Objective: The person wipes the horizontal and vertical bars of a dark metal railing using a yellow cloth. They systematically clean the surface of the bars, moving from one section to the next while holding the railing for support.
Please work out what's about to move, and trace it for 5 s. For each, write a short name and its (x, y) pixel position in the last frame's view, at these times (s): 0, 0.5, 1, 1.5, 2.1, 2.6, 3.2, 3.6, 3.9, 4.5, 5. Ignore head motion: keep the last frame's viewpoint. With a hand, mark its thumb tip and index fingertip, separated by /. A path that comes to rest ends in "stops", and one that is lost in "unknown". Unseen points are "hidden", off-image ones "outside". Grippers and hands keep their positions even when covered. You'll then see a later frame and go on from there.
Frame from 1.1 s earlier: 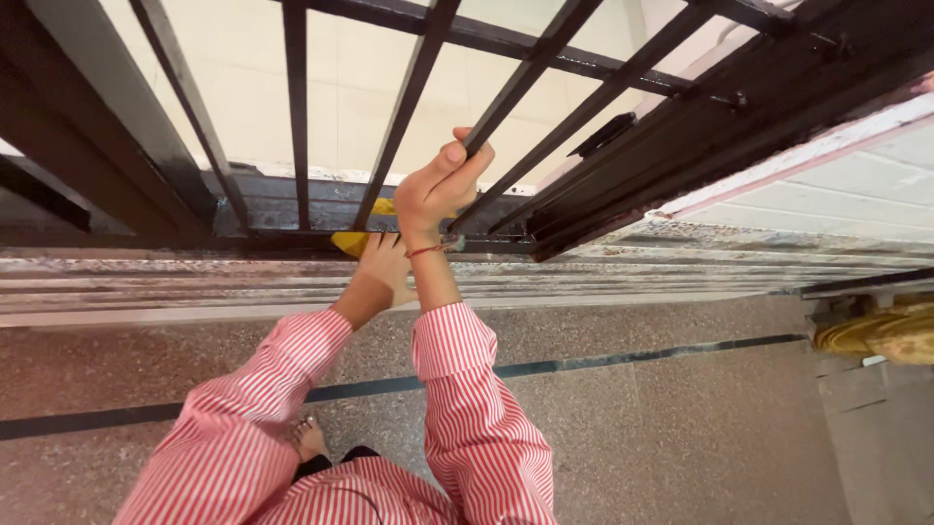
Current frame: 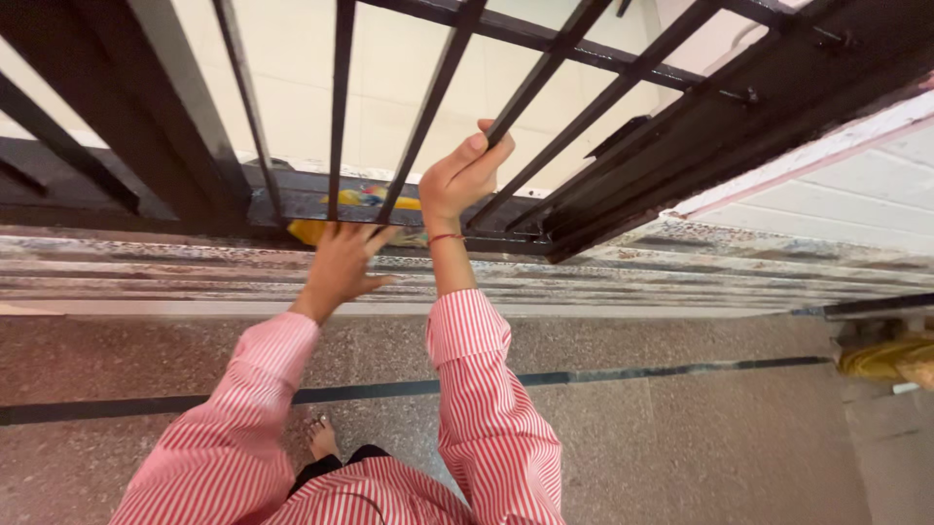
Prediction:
yellow patterned cloth: (347, 219) (341, 218) (420, 228) (511, 220) (353, 201) (337, 227) (345, 204) (370, 278) (333, 268) (333, 259) (349, 261)
left hand: (392, 284)/(394, 226) (390, 289)/(378, 223) (487, 278)/(487, 230) (489, 272)/(485, 234) (409, 261)/(385, 199) (396, 291)/(364, 223) (387, 244)/(373, 206) (339, 273)/(360, 267) (290, 266)/(311, 247) (223, 265)/(293, 221) (257, 268)/(331, 236)
right hand: (484, 137)/(483, 121) (485, 138)/(482, 124) (492, 134)/(486, 122) (495, 131)/(495, 118) (499, 139)/(494, 124) (495, 143)/(489, 127) (477, 147)/(471, 135) stops

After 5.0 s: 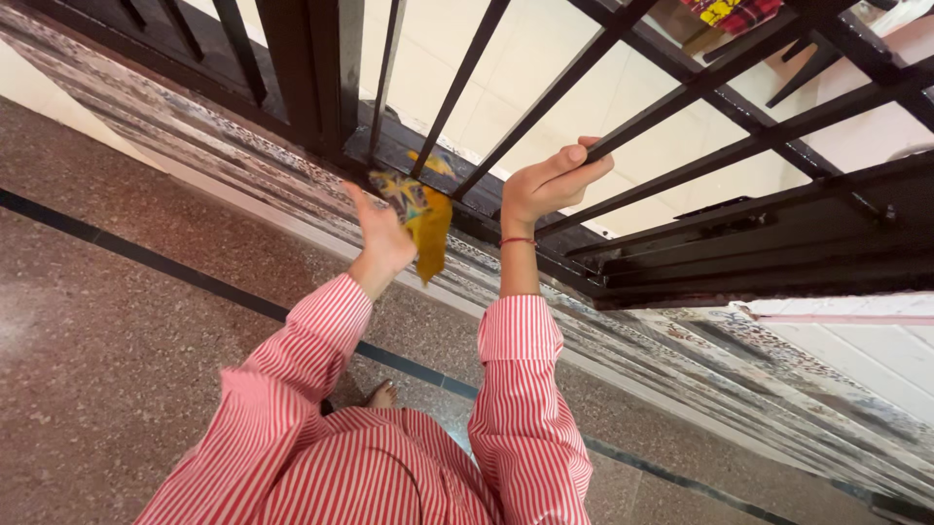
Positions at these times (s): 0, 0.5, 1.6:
yellow patterned cloth: (419, 217) (429, 215) (477, 243)
left hand: (343, 187)/(413, 190) (320, 178)/(393, 167) (416, 204)/(483, 208)

